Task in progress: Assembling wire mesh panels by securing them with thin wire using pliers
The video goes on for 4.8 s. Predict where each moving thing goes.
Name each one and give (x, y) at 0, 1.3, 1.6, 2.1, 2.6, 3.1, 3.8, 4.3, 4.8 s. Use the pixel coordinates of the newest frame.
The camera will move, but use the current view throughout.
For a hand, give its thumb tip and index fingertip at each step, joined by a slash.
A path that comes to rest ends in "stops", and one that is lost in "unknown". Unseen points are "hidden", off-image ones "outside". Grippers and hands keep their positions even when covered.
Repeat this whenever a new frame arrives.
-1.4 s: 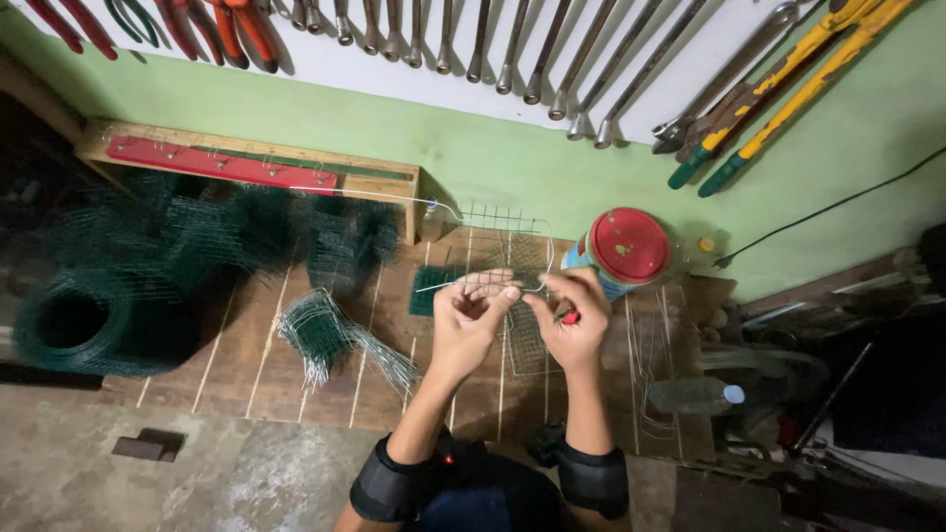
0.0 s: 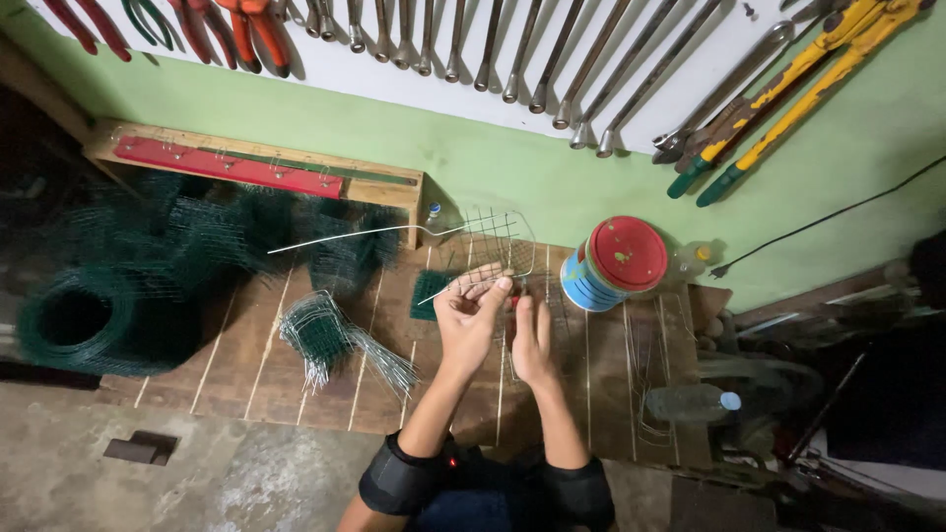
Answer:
wire mesh panel on bent wire frame: (485, 248) (436, 263) (436, 246) (435, 251) (424, 250) (423, 259) (426, 280) (426, 279) (424, 257)
red-handled pliers: (519, 297) (473, 287) (482, 286) (480, 288) (468, 290) (462, 298) (465, 308) (464, 307) (470, 297)
left hand: (506, 284)/(500, 268) (455, 275)/(452, 262) (448, 280)/(450, 264) (447, 282)/(454, 277) (446, 285)/(445, 272) (445, 291)/(443, 277) (448, 303)/(446, 293) (453, 301)/(447, 298) (445, 283)/(441, 275)
right hand: (527, 299)/(515, 286) (480, 283)/(465, 309) (473, 284)/(487, 267) (461, 282)/(480, 265) (456, 285)/(465, 285) (455, 293)/(451, 284) (459, 300)/(455, 295) (459, 301)/(455, 300) (460, 302)/(483, 292)

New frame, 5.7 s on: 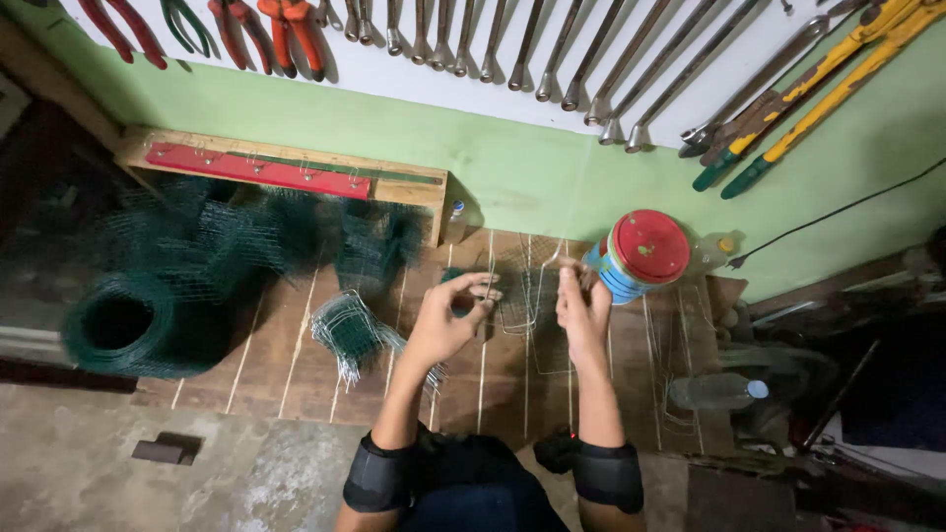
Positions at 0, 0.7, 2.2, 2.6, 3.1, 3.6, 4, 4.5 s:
wire mesh panel on bent wire frame: (517, 284) (539, 257) (522, 253) stops
red-handled pliers: (581, 284) (570, 295) (572, 303) stops
left hand: (486, 306)/(491, 280) (522, 293)/(516, 269) (541, 286)/(532, 259) stops
right hand: (564, 272)/(561, 271) (582, 265)/(572, 268) (559, 284)/(553, 281) (564, 289)/(561, 287) (560, 290)/(553, 290) (559, 289)/(552, 289) (547, 290)/(548, 281) (560, 291)/(555, 285)

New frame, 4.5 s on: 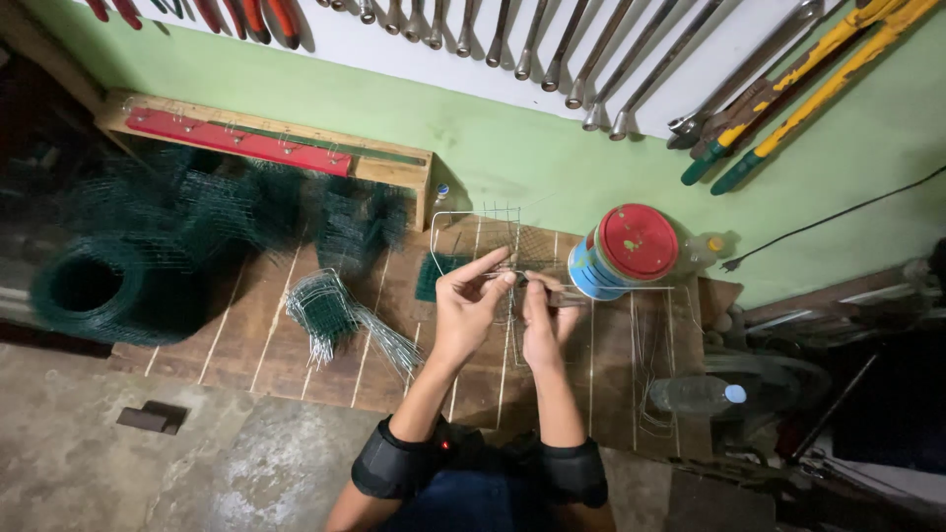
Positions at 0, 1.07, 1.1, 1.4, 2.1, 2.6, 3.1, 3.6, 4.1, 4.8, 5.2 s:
wire mesh panel on bent wire frame: (497, 244) (490, 247) (490, 247) (485, 247) (448, 243) (445, 239) (428, 233) (426, 239) (429, 240) (443, 240) (451, 244)
red-handled pliers: (547, 301) (544, 303) (544, 303) (539, 304) (504, 294) (506, 285) (471, 278) (469, 281) (468, 286) (489, 276) (501, 270)
left hand: (511, 276)/(507, 248) (505, 277)/(499, 249) (504, 277)/(499, 249) (498, 278)/(493, 253) (467, 273)/(465, 249) (462, 272)/(462, 255) (450, 264)/(445, 241) (450, 268)/(446, 244) (446, 266)/(446, 251) (458, 280)/(457, 249) (459, 284)/(462, 252)
right hand: (534, 284)/(529, 277) (531, 283)/(524, 281) (531, 284)/(524, 281) (526, 284)/(520, 282) (478, 277)/(481, 268) (486, 266)/(486, 270) (470, 279)/(458, 271) (470, 277)/(448, 282) (477, 274)/(464, 302) (466, 280)/(487, 260) (468, 281)/(489, 264)

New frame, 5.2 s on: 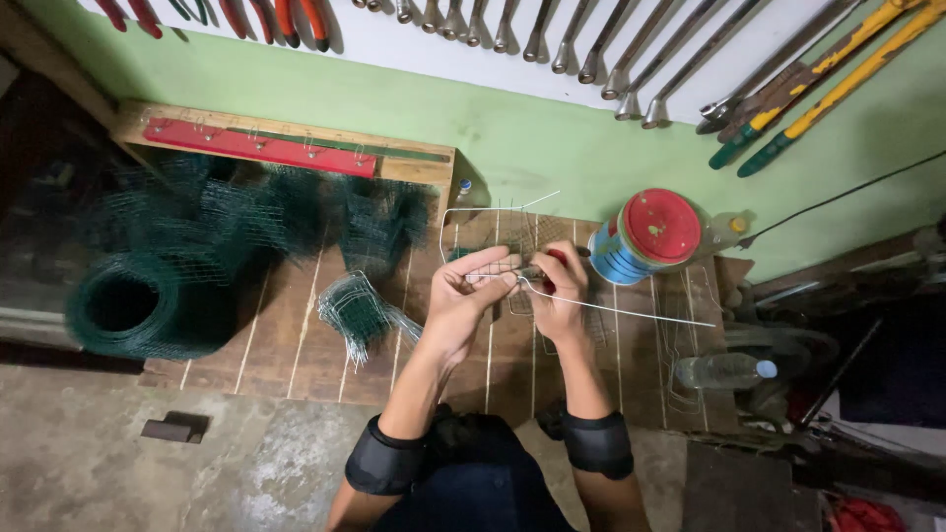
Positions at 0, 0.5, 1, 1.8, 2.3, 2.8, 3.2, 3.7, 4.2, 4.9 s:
wire mesh panel on bent wire frame: (497, 241) (485, 240) (497, 242) (495, 245) (487, 251) (489, 263) (490, 247) (477, 256) (472, 258) (468, 246)
red-handled pliers: (547, 265) (534, 275) (545, 277) (541, 283) (532, 292) (522, 304) (548, 285) (542, 307) (537, 302) (536, 293)
left hand: (507, 280)/(507, 248) (509, 275)/(503, 248) (516, 282)/(511, 255) (510, 286)/(507, 259) (508, 286)/(504, 264) (502, 287)/(503, 275) (505, 290)/(503, 256) (499, 289)/(492, 275) (498, 286)/(495, 275) (491, 276)/(487, 259)
right hand: (516, 277)/(533, 258) (518, 276)/(524, 269) (526, 277)/(535, 264) (516, 279)/(527, 272) (517, 286)/(518, 285) (518, 294)/(505, 298) (528, 282)/(542, 270) (514, 297)/(525, 285) (511, 287)/(514, 282) (517, 275)/(509, 277)

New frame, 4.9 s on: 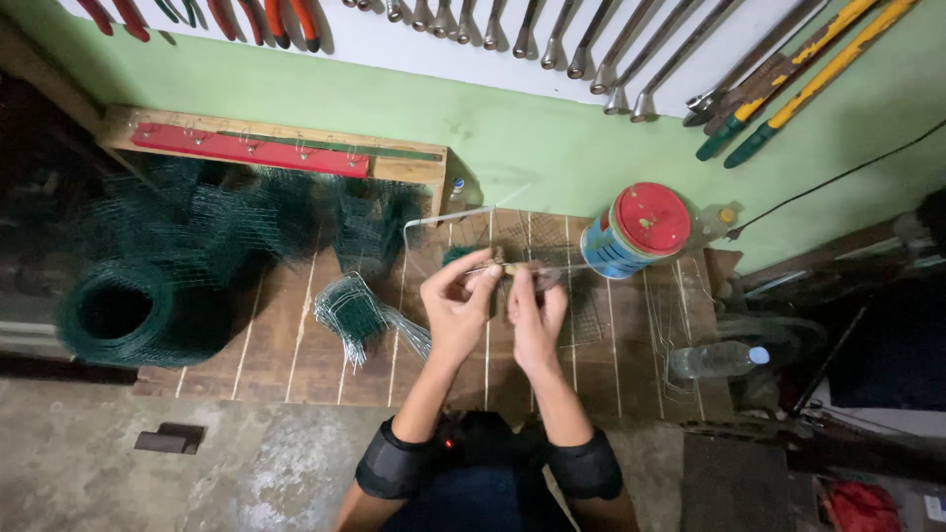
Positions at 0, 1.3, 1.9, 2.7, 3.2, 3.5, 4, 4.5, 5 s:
wire mesh panel on bent wire frame: (470, 242) (503, 243) (502, 245) (491, 247) (513, 242) (546, 235) (554, 229) (552, 234) (548, 234)
red-handled pliers: (538, 288) (559, 266) (556, 268) (536, 279) (551, 296) (576, 294) (585, 286) (584, 289) (591, 285)
left hand: (493, 272)/(489, 255) (514, 282)/(511, 252) (515, 284)/(513, 256) (518, 280)/(514, 261) (522, 278)/(513, 241) (528, 280)/(524, 240) (542, 269)/(537, 233) (545, 264)/(532, 234) (541, 268)/(531, 242)
right hand: (519, 271)/(511, 273) (527, 272)/(544, 258) (532, 279)/(542, 263) (527, 272)/(535, 276) (539, 275)/(535, 280) (574, 267)/(566, 274) (581, 262)/(572, 263) (579, 266)/(574, 274) (577, 264)/(574, 275)

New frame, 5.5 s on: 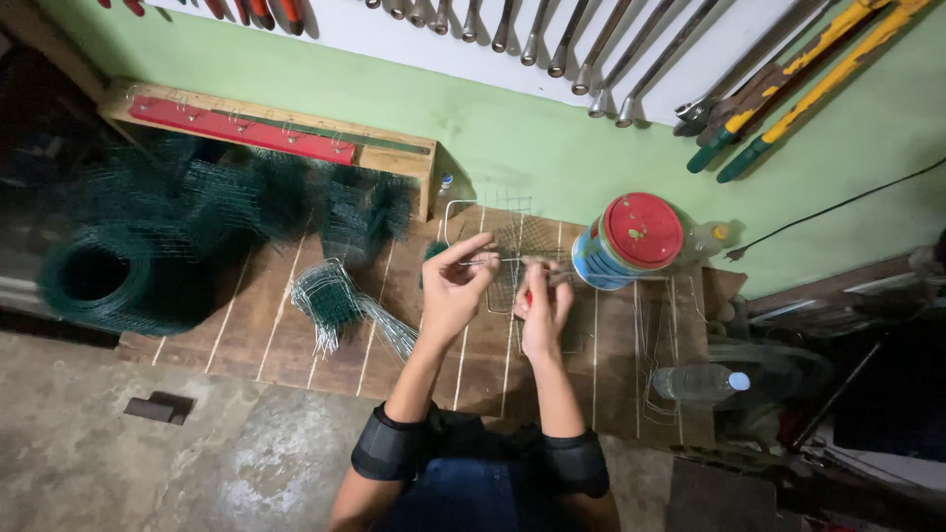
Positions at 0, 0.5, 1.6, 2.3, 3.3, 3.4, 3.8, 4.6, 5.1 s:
wire mesh panel on bent wire frame: (504, 231) (510, 233) (510, 244) (500, 240) (515, 248) (512, 248) (512, 259) (522, 261) (520, 259)
red-handled pliers: (538, 290) (518, 286) (515, 289) (519, 284) (540, 290) (537, 290) (516, 302) (557, 273) (558, 279)
left hand: (489, 269)/(491, 238) (504, 268)/(501, 241) (503, 268)/(506, 251) (495, 272)/(494, 250) (512, 286)/(510, 256) (510, 286)/(508, 257) (504, 281)/(511, 266) (506, 288)/(513, 260) (509, 294)/(515, 264)
right hand: (537, 267)/(529, 268) (518, 275)/(503, 261) (526, 273)/(513, 298) (511, 278)/(506, 287) (525, 285)/(524, 274) (522, 283)/(521, 278) (519, 285)/(509, 293) (517, 295)/(532, 270) (517, 299)/(536, 282)

